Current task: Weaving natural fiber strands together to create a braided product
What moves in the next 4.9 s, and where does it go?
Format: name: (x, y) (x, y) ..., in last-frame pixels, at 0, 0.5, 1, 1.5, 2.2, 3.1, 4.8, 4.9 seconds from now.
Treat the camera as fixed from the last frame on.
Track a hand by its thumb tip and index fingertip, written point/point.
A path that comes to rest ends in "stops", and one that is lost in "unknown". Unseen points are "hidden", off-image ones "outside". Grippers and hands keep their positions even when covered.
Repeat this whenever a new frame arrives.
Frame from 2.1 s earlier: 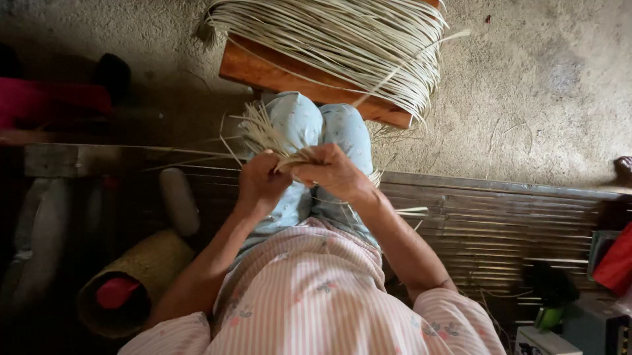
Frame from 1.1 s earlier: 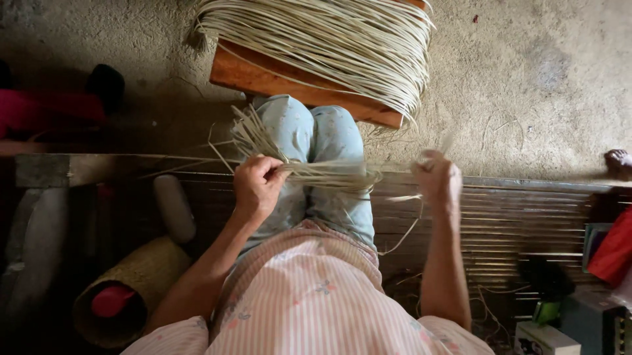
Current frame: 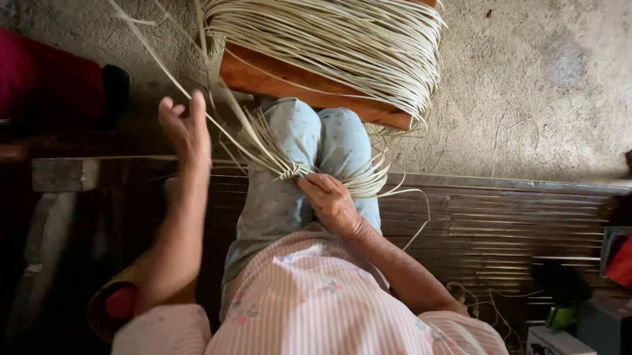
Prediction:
single pale fiber strand: (292, 84) (292, 84) (307, 89) (287, 191) (309, 148) (313, 171) (325, 121) (335, 108)
left hand: (197, 92)/(167, 101) (283, 162)/(271, 162) (231, 163)/(228, 164) (314, 178)/(327, 186) (242, 54)/(240, 60) (253, 79)/(232, 59) (272, 175)/(268, 173) (272, 174)/(267, 173)
right hand: (305, 189)/(296, 180) (309, 156)/(309, 150) (304, 97)/(319, 93) (313, 203)/(312, 200) (362, 217)/(358, 213) (370, 172)/(370, 177) (383, 127)/(359, 149) (343, 132)/(330, 141)

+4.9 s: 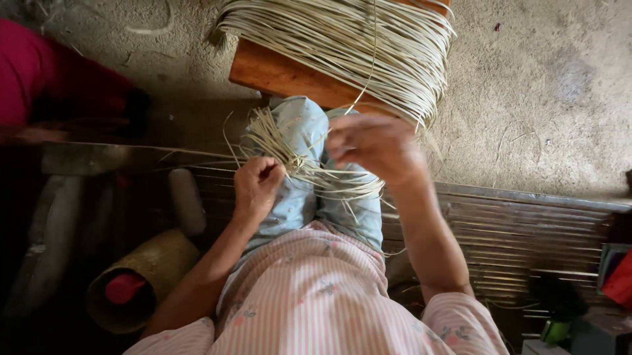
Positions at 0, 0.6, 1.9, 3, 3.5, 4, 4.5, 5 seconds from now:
partly braided bundle of pale fiber strands: (297, 167) (290, 165) (293, 166) (301, 168) (304, 173) (311, 170) (305, 170) (317, 170)
single pale fiber strand: (351, 108) (350, 107) (360, 100) (359, 103) (356, 104) hidden hidden hidden
left hand: (282, 170)/(277, 169) (287, 170)/(284, 168) (294, 172)/(290, 171) (301, 171)/(289, 171) (296, 174)/(291, 172) (297, 168)/(293, 160) (250, 131)/(227, 145) (297, 170)/(289, 172)
right hand: (359, 131)/(345, 140) (284, 165)/(294, 160) (295, 159)/(304, 164) (281, 182)/(289, 169) (447, 134)/(452, 126) (306, 193)/(312, 185) (307, 188)/(312, 192) (320, 163)/(336, 168)

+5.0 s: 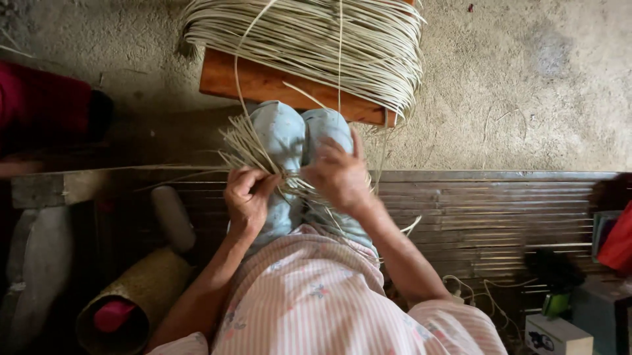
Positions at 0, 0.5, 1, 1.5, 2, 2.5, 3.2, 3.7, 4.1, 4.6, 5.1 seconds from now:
partly braided bundle of pale fiber strands: (288, 181) (278, 173) (278, 173) (278, 173) (278, 173) (278, 173) (278, 173) (278, 173) (276, 168) (273, 170) (272, 174)
single pale fiber strand: hidden hidden (327, 69) (435, 86) (291, 152) (291, 148) (269, 150) (306, 132) (281, 156) hidden hidden
left hand: (280, 177)/(272, 179) (263, 156)/(250, 161) (230, 115)/(222, 115) (288, 176)/(292, 164) (238, 82)/(244, 89) (194, 42)/(194, 49) (128, 20)/(96, 27) (297, 153)/(289, 146) (254, 163)/(251, 160) (264, 173)/(263, 172) (267, 177)/(265, 175)
right hand: (301, 167)/(319, 170) (341, 101)/(339, 97) (316, 85)/(320, 85) (430, 100)/(420, 98) (344, 215)/(342, 208) (402, 249)/(401, 248) (446, 196)/(424, 211) (301, 139)/(301, 136) (309, 154)/(307, 144) (278, 189)/(277, 181) (278, 190)/(275, 184)

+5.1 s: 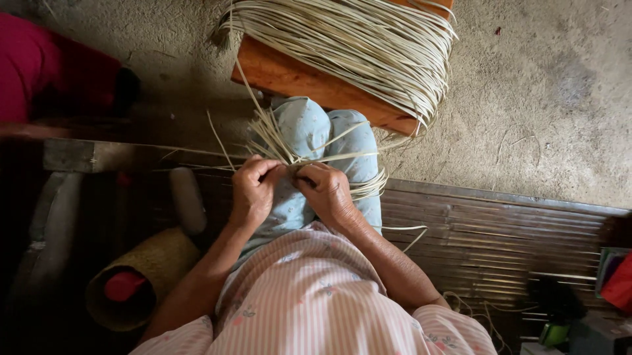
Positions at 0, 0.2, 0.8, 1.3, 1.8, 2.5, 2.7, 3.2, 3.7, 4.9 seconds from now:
partly braided bundle of pale fiber strands: (295, 166) (293, 165) (290, 167) (292, 168) (291, 166) (301, 173) (303, 173) (300, 172) (295, 166) (309, 146)
left hand: (286, 169)/(284, 166) (283, 165)/(281, 165) (284, 167)/(283, 166) (278, 167)/(278, 162) (282, 162)/(283, 165) (289, 174)/(283, 178) (290, 172)/(287, 177) (297, 170)/(293, 172) (295, 158)/(284, 178) (301, 149)/(293, 158)
right hand: (296, 183)/(294, 177) (296, 183)/(297, 179) (281, 163)/(283, 158) (283, 163)/(288, 159) (290, 168)/(283, 167) (302, 156)/(299, 164) (388, 169)/(362, 150) (304, 166)/(305, 156) (296, 164)/(307, 167) (312, 160)/(317, 166)

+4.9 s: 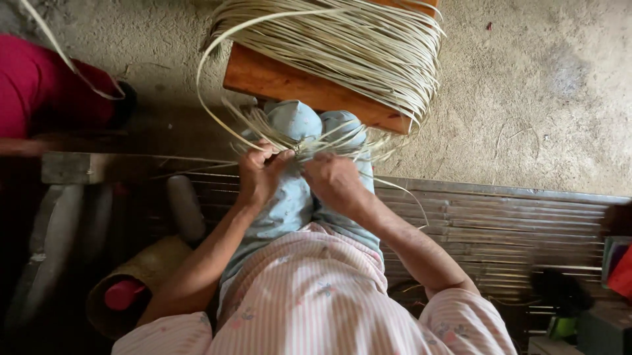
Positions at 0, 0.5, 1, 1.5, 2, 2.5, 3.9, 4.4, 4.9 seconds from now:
left hand: (295, 154)/(287, 163) (294, 155)/(290, 157) (292, 149)/(287, 167) (302, 160)/(294, 157) (300, 161)/(290, 157) (299, 162)/(294, 153) (296, 164)/(288, 156) (280, 140)/(276, 140) (281, 148)/(276, 149)
right hand: (306, 164)/(311, 170) (300, 145)/(309, 153) (300, 183)/(304, 188) (304, 185)/(306, 185) (304, 185)/(307, 184) (292, 148)/(292, 145) (296, 166)/(298, 161) stops

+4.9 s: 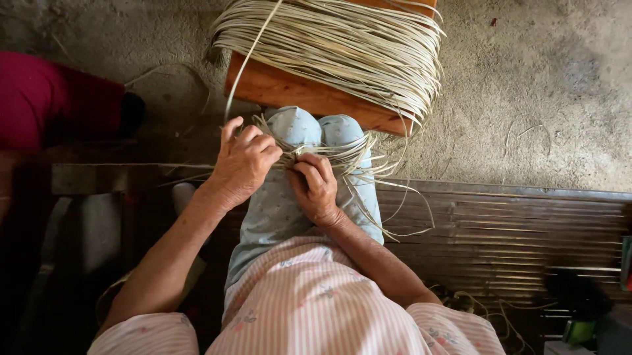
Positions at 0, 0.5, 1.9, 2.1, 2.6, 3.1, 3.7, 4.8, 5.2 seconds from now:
left hand: (278, 151)/(273, 153) (287, 171)/(265, 193) (286, 168)/(281, 166) (289, 166)/(283, 165) (286, 170)/(281, 165) (282, 168)/(278, 164) (281, 165)/(281, 159) (287, 159)/(285, 156) (287, 157)/(282, 156)
right hand: (289, 169)/(294, 166) (290, 171)/(295, 166) (289, 167)/(297, 165) (290, 166)/(298, 165) (289, 166)/(298, 164) (292, 169)/(291, 162) (295, 169)/(290, 159) (283, 177)/(288, 177) (308, 179)/(308, 170)

